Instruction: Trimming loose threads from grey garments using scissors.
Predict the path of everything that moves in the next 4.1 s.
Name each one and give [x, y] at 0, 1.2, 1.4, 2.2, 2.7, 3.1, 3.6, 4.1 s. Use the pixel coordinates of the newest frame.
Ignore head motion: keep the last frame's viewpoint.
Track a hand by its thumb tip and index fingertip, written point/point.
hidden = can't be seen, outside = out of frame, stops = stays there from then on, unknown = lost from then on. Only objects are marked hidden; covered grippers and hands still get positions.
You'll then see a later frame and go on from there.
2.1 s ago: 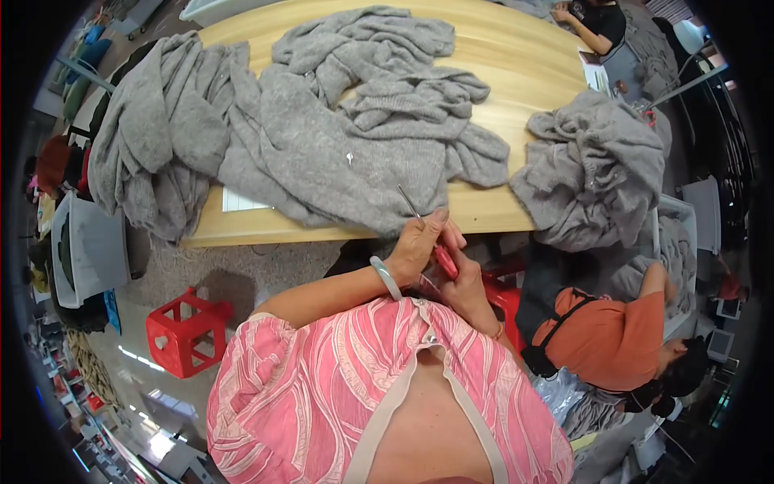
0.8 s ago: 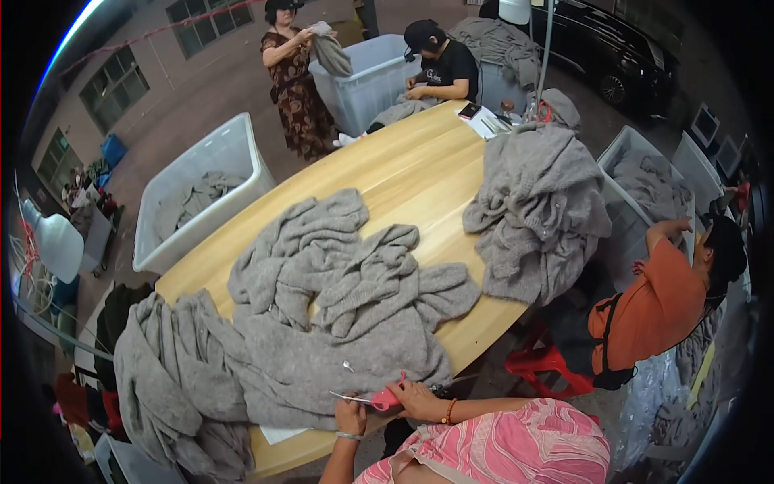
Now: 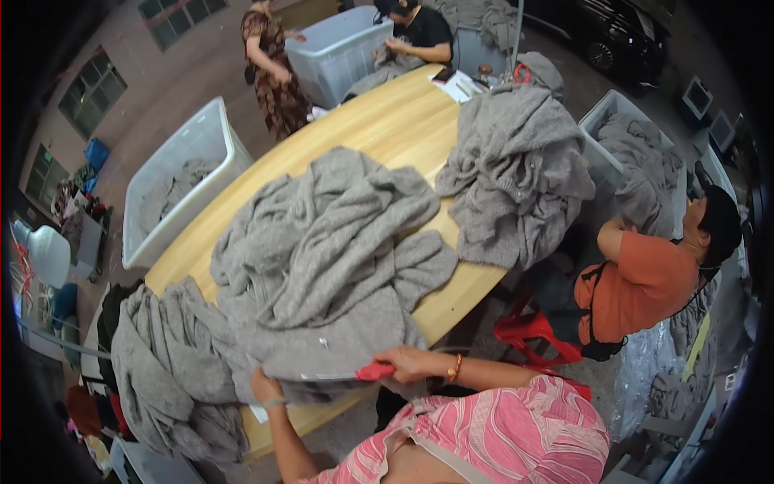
red-handled trimming tool: [363, 374] [404, 311] [387, 316] [451, 302] [474, 318] [425, 301] [465, 326] [465, 324]
grey knit cardigan with white tag: [333, 351] [286, 355] stops
grey knit buttoned cardigan: [333, 242] [335, 260] [327, 262] [333, 260] [342, 263] [344, 259] [341, 256] [294, 308]
left hand: [266, 377]/[260, 366] [326, 315]/[299, 296] [310, 318]/[304, 312] [386, 287]/[380, 265] [419, 300]/[419, 280] [418, 301]/[420, 282] [412, 284]/[412, 280] [222, 379]/[219, 381]
right hand: [387, 373]/[376, 368] [426, 316]/[415, 292] [409, 317]/[404, 310] [451, 315]/[454, 313] [488, 328]/[491, 322] [438, 311]/[443, 308] [475, 340]/[479, 331] [474, 336]/[475, 327]

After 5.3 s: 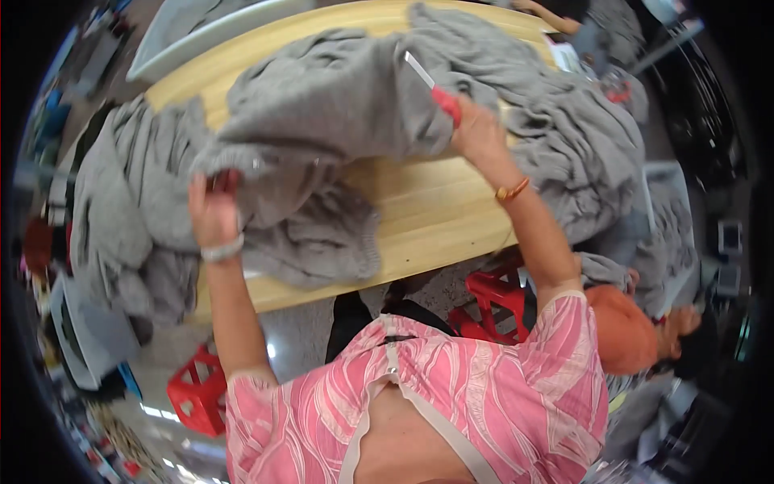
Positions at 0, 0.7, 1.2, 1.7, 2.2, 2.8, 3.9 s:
red-handled trimming tool: [440, 96] [330, 177] [353, 200] [362, 191] [362, 186] [378, 216] [246, 163]
grey knit buttoned cardigan: [327, 121] [332, 126] [306, 139] [320, 150] [313, 147] [312, 149] [319, 143]
left hand: [204, 178]/[209, 167] [262, 181]/[260, 181] [173, 166]/[180, 154] [266, 146]/[264, 142] [302, 168]/[305, 167] [306, 171]/[316, 168] [230, 217]/[227, 207]
right hand: [457, 125]/[455, 116] [341, 200]/[348, 182] [371, 216]/[347, 196] [370, 201]/[377, 193] [368, 198]/[374, 189] [391, 227]/[396, 217] [269, 171]/[262, 159]

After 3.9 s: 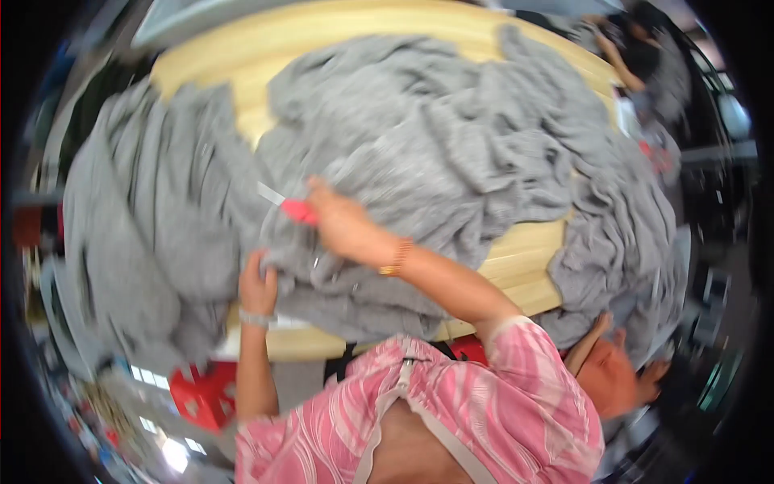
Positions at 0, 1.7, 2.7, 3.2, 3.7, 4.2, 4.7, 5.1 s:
red-handled trimming tool: [294, 208] [489, 239] [427, 229] [420, 248] [423, 242] [502, 246] [556, 276] [550, 270]
grey knit buttoned cardigan: [387, 194] [147, 438] [155, 210] [156, 220] [151, 228] [161, 267] stops
grey knit cardigan: [556, 91] [556, 91] [556, 91] [556, 91] [556, 91] [556, 91] [558, 101] [537, 121]
right hand: [325, 223]/[316, 207] [485, 258]/[483, 244] [425, 246]/[424, 237] [422, 266]/[421, 253] [429, 264]/[431, 253] [501, 263]/[503, 254] [555, 285]/[558, 275] [552, 280]/[552, 271]

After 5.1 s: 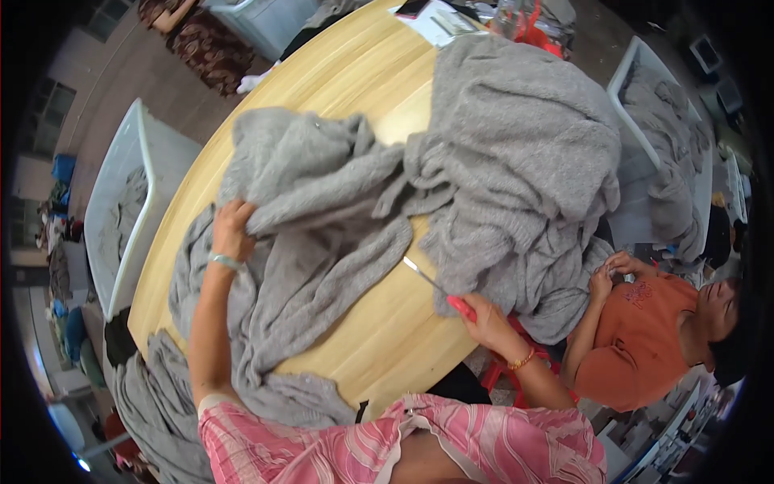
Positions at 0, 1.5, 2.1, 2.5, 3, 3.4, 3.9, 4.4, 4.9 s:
red-handled trimming tool: [453, 301] [393, 415] [394, 383] [409, 374] [424, 375] [402, 371] [417, 364] [364, 370] [378, 362]
grey knit cardigan: [314, 169] [271, 356] [275, 360] [270, 378] [267, 356] [267, 349] [247, 336] [264, 343] [273, 344]
left hand: [248, 231]/[255, 211] [344, 370]/[334, 351] [327, 385]/[326, 381] [309, 415]/[301, 407] [375, 401]/[375, 389] [376, 419]/[389, 407] [198, 367]/[193, 355] [279, 397]/[274, 386] [288, 381]/[271, 369]
right hand: [461, 311]/[459, 298] [404, 431]/[406, 418] [394, 397]/[399, 386] [410, 390]/[417, 376] [424, 390]/[430, 378] [409, 384]/[413, 374] [415, 378]/[418, 363] [376, 380]/[374, 369] [387, 373]/[387, 363]

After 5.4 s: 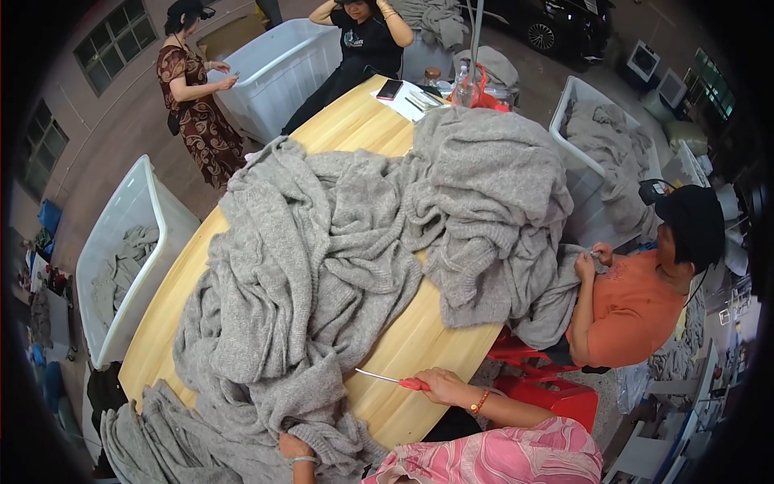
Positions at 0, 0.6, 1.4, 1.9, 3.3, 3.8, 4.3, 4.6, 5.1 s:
red-handled trimming tool: [405, 382] [423, 373] [405, 362] [286, 421] [291, 451] [251, 432] [279, 449] [279, 423] [273, 434]
grey knit cardigan: [296, 399] [303, 402] [304, 407] [289, 452] [336, 423] [278, 457] [256, 478] [256, 466] [254, 467]
left hand: [294, 431]/[290, 434] [309, 435]/[289, 429] [320, 412]/[321, 415] outside [290, 452]/[280, 438] outside outside outside outside
right hand: [422, 386]/[418, 381] [440, 382]/[438, 374] [410, 378]/[418, 365] [313, 431]/[300, 405] [322, 472]/[303, 444] [281, 442]/[267, 413] [294, 468]/[281, 442] [295, 448]/[283, 412] [290, 457]/[274, 420]

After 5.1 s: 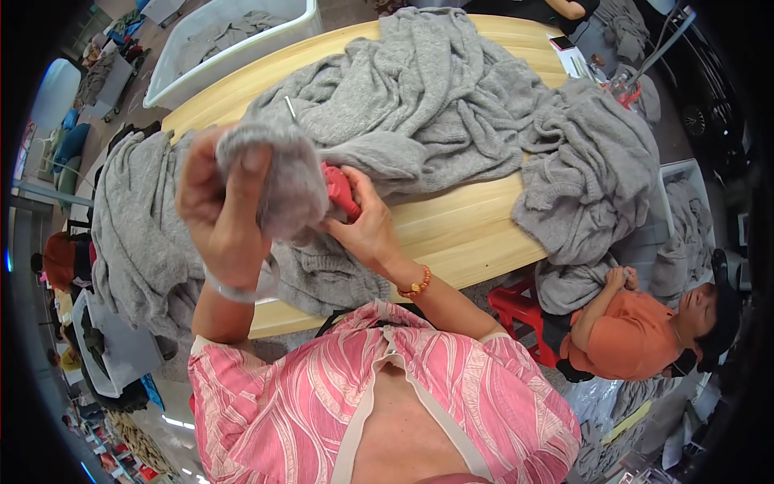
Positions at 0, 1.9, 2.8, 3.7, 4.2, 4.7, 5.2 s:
red-handled trimming tool: [334, 184] [439, 270] hidden [638, 150] [553, 165] [487, 186] [487, 224]
grey knit cardigan: [321, 175] [385, 207] [446, 213] [599, 130] [596, 139] stops
grey knit cardigan: [417, 79] [417, 79] [417, 79] [417, 79] [405, 90] [401, 137] [391, 140]
left hand: [254, 159]/[248, 140] [342, 233]/[329, 212] [393, 312]/[404, 287] [455, 151]/[457, 118] [342, 190]/[349, 181] [388, 247]/[383, 235] [444, 177]/[442, 178]
right hand: [329, 218]/[346, 172] [446, 282]/[450, 273] [482, 235]/[486, 216] [630, 159]/[639, 151] [557, 179]/[562, 158] [496, 200]/[496, 181] [501, 238]/[499, 225]

